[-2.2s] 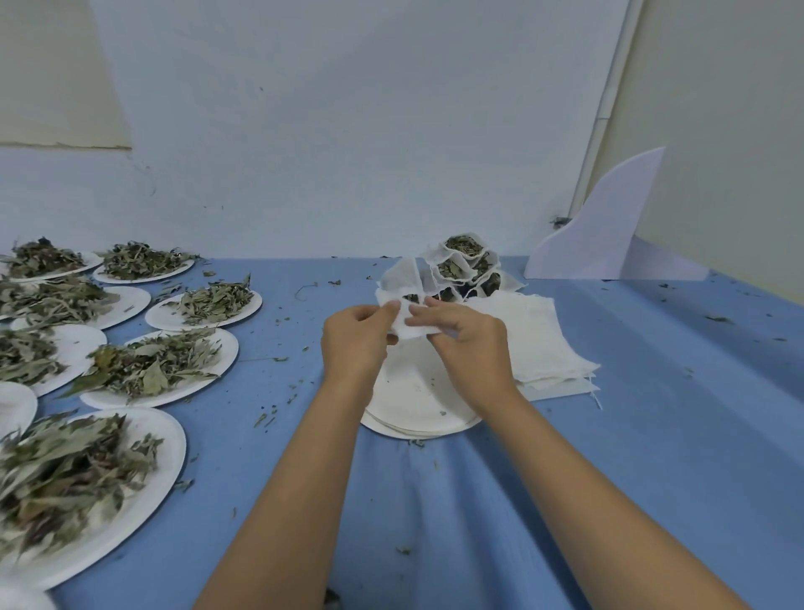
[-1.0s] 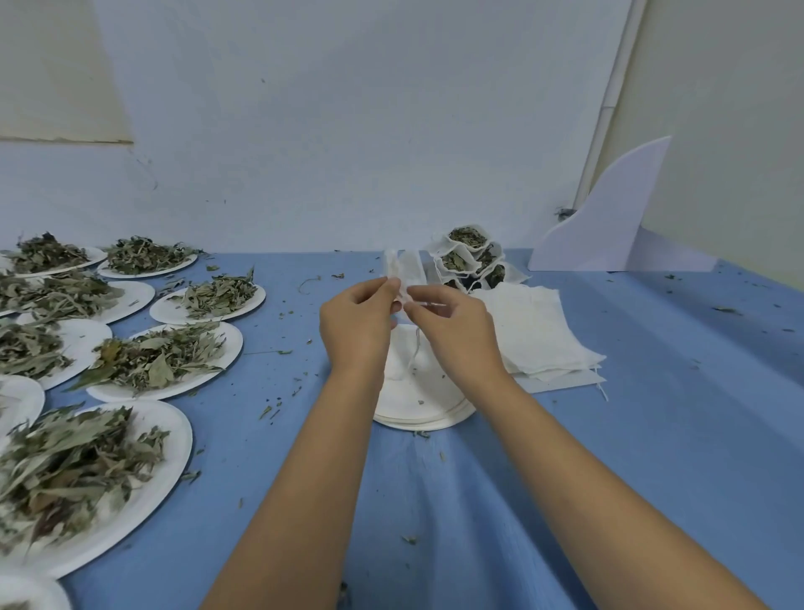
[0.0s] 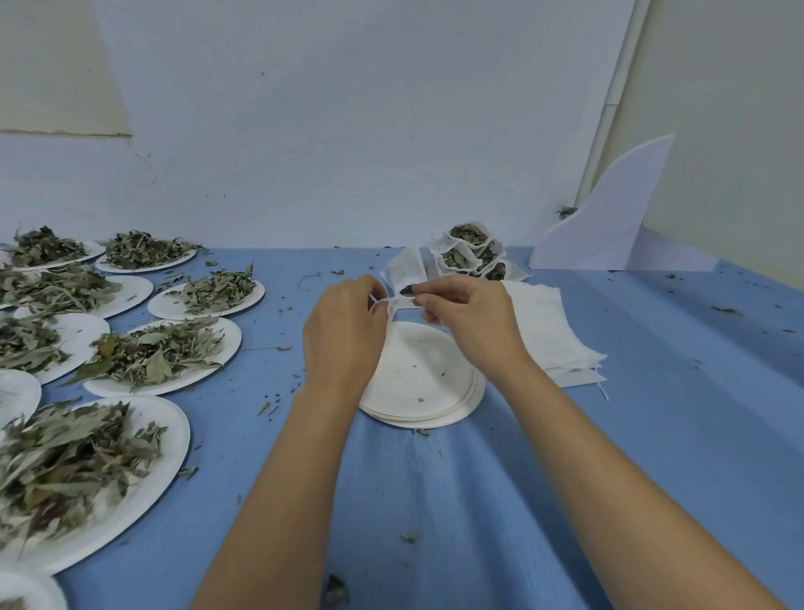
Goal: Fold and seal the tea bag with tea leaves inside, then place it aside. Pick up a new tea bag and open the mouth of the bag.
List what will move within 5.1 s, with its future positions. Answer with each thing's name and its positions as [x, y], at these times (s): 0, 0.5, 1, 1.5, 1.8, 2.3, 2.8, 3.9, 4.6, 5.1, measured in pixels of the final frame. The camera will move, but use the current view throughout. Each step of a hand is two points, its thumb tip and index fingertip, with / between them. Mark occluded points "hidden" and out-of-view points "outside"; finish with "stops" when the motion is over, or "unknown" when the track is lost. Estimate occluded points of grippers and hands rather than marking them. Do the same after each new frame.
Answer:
white drawstring tea bag: [394, 303] [417, 344] [377, 307] [372, 268] [354, 284] [306, 298] [212, 268] [223, 237] [304, 243] [323, 300]
white paper plate: [207, 301] [207, 301] [207, 301] [207, 301] [207, 301] [207, 301] [226, 304] [294, 298] [419, 346] [403, 370]
bunch of dried tea leaves: [217, 291] [217, 291] [217, 291] [217, 291] [217, 291] [217, 291] hidden [290, 293] [414, 336] [398, 358]
left hand: [377, 294]/[379, 296] [429, 313]/[433, 310] [359, 266]/[367, 265] [402, 275]/[407, 262] [410, 293]/[416, 284] [272, 253]/[287, 257] [164, 246]/[162, 244] [170, 224]/[167, 225] [253, 226]/[257, 226] [299, 305]/[295, 303]
right hand: [421, 298]/[413, 286] [424, 298]/[420, 284] [424, 260]/[422, 253] [397, 301]/[403, 273] [393, 328]/[415, 297] [365, 273]/[351, 269] [257, 298]/[257, 303] [339, 298]/[346, 292] [471, 331]/[470, 321] [464, 324]/[463, 320]

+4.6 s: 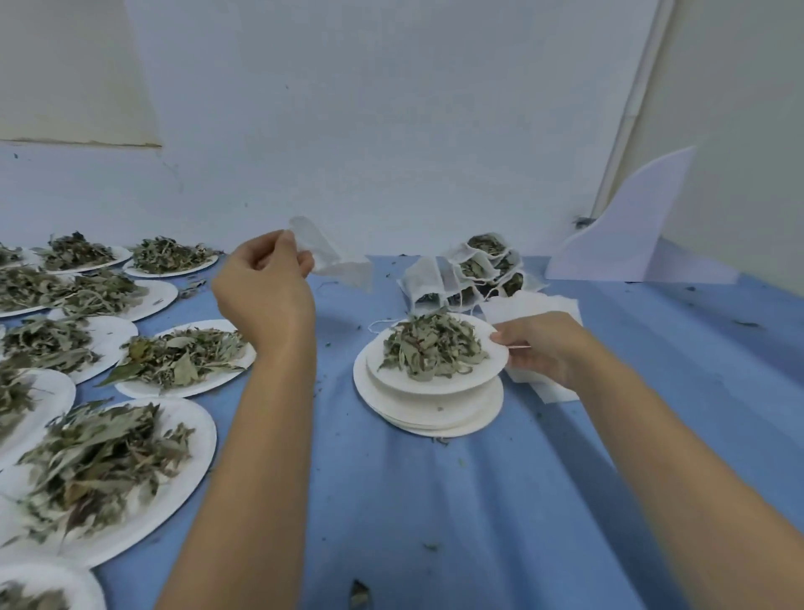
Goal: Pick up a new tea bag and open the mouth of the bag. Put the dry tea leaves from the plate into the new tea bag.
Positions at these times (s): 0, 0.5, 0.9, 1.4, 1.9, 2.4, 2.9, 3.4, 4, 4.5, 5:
white drawstring tea bag: [329, 253] [344, 308] [384, 320] [335, 291] [345, 302] [359, 306] [353, 307] [370, 307] [365, 301] [376, 296] [403, 325]
white paper plate: [437, 355] [420, 378] stops
bunch of dried tea leaves: [432, 345] [417, 367] [426, 368] [409, 369] [397, 366] [402, 361] [403, 362] [403, 367] [422, 339] [426, 339] [431, 343]
left hand: [281, 236]/[284, 236] [321, 312]/[317, 310] [353, 317]/[354, 317] [315, 297]/[317, 297] [320, 305]/[319, 306] [330, 307]/[331, 306] [325, 310]/[325, 309] [341, 308]/[342, 306] [358, 306]/[361, 305] [392, 306]/[397, 302] [403, 308]/[413, 315]
right hand: [490, 341]/[488, 331] [482, 333]/[480, 330] [477, 340]/[471, 327] [392, 355]/[391, 302] [406, 370]/[393, 354] [416, 361]/[409, 332] [405, 351]/[408, 321] [426, 366]/[414, 354] [432, 323]/[429, 307] [429, 329]/[430, 311] [442, 330]/[437, 319]

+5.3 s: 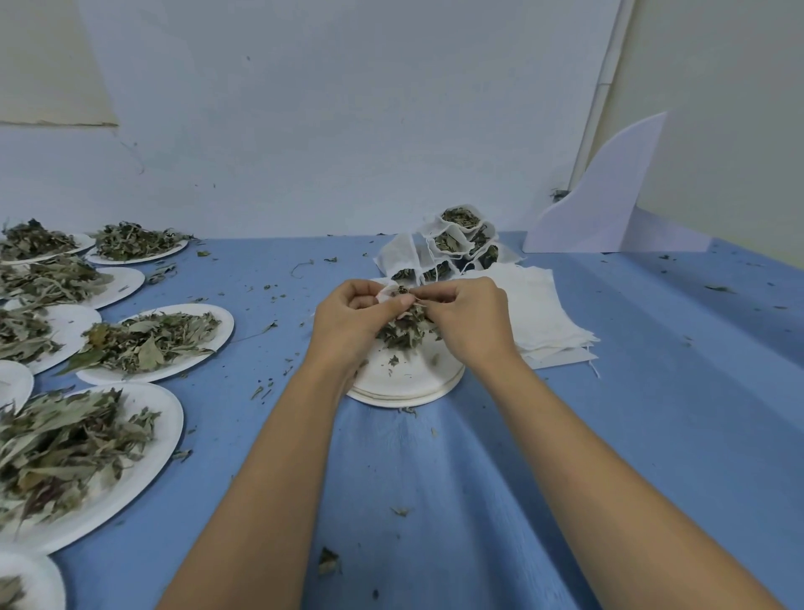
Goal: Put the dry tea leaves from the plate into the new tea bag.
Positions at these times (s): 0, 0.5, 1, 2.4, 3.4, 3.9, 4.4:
white drawstring tea bag: [384, 294] [371, 291] [346, 283] [372, 270] [362, 274] [357, 266] [366, 270]
bunch of dried tea leaves: [406, 325] [408, 327] [401, 329] [405, 323] [397, 334] [390, 334] [389, 338]
left hand: [412, 297]/[387, 291] [390, 294]/[378, 285] [387, 298]/[387, 293] [419, 305]/[397, 293] [401, 314]/[394, 291] [401, 311]/[391, 285] [410, 314]/[394, 294]
right hand: [420, 297]/[410, 285] [412, 304]/[391, 282] [416, 307]/[404, 280] [423, 291]/[407, 270] [403, 300]/[386, 293] [399, 297]/[390, 289] [414, 285]/[401, 270]

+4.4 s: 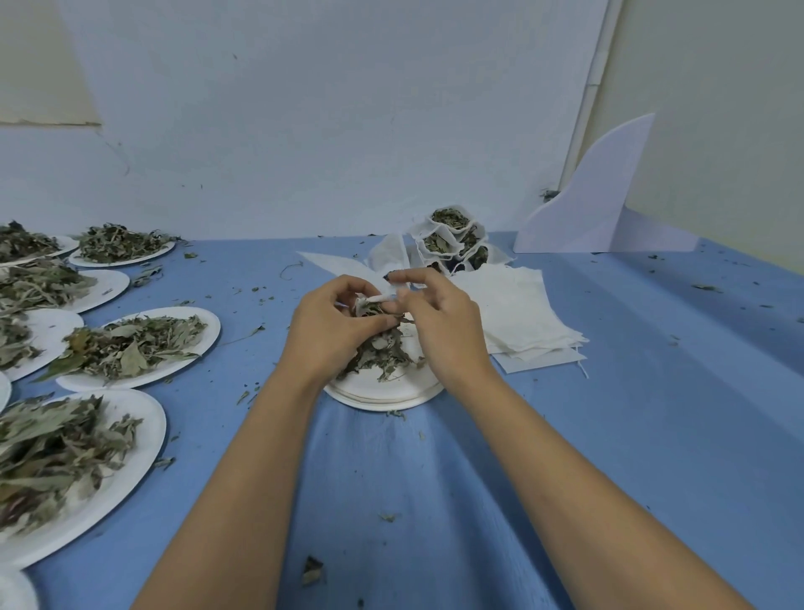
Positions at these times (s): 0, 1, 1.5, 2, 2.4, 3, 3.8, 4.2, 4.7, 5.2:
white drawstring tea bag: [353, 272] [349, 266] [351, 267] [378, 274] [390, 268] [375, 277] [397, 285] [370, 285] stops
left hand: [399, 316]/[382, 296] [388, 310]/[375, 286] [383, 307]/[364, 287] [352, 297]/[347, 283] [379, 288]/[378, 284] [378, 295]/[365, 293] [409, 320]/[393, 290] [378, 290]/[362, 296] [378, 301]/[369, 291] [391, 299]/[368, 297]
right hand: [402, 287]/[388, 272] [399, 295]/[389, 281] [398, 295]/[387, 289] [381, 309]/[373, 307] [394, 302]/[401, 294] [394, 299]/[387, 290] [412, 284]/[413, 287] [386, 290]/[384, 294] [399, 290]/[397, 295] [393, 293]/[387, 293]

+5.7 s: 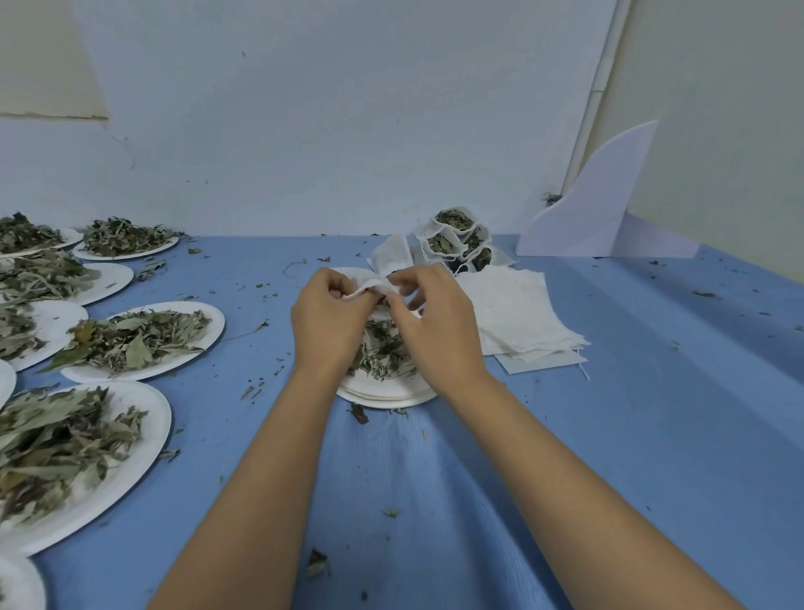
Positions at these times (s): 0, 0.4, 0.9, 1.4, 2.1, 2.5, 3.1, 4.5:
white drawstring tea bag: [368, 283] [404, 292] [407, 282] [376, 260] [337, 257] [330, 256] [325, 256] [340, 273]
bunch of dried tea leaves: [381, 343] [387, 349] [387, 349] [387, 349] [360, 346] [359, 340] [397, 344] [395, 324]
left hand: [372, 288]/[355, 291] [395, 297]/[386, 294] [400, 297]/[395, 287] [361, 250]/[350, 256] [325, 251]/[313, 258] [318, 252]/[305, 259] [312, 250]/[299, 258] [325, 268]/[314, 272]
right hand: [385, 289]/[387, 278] [403, 300]/[402, 286] [405, 292]/[418, 290] [396, 270]/[414, 263] [358, 342]/[354, 329] [335, 346]/[347, 315] [368, 317]/[366, 284] [400, 277]/[395, 288]

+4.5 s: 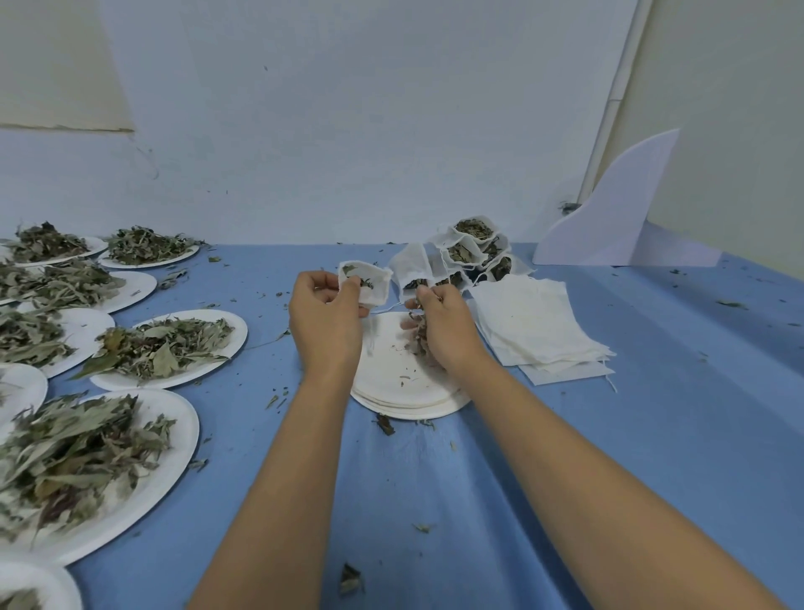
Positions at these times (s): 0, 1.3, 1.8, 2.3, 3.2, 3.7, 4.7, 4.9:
white drawstring tea bag: [366, 283] [409, 284] [404, 274] [406, 279] [399, 295] [392, 305] [421, 311] [423, 309]
bunch of dried tea leaves: [421, 335] [438, 292] [417, 292] [421, 290] [411, 311] [392, 303] [423, 318] [428, 316]
left hand: [350, 278]/[341, 282] [414, 289]/[413, 290] [424, 266]/[420, 283] [429, 273]/[408, 270] [414, 300]/[396, 291] [382, 300]/[376, 291] [417, 312]/[404, 305] [418, 321]/[411, 303]
right hand: [422, 286]/[417, 297] [479, 233]/[461, 270] [436, 246]/[411, 263] [436, 241]/[382, 246] [417, 292]/[414, 292] [409, 317]/[405, 321] [438, 300]/[445, 301] [435, 296]/[443, 300]

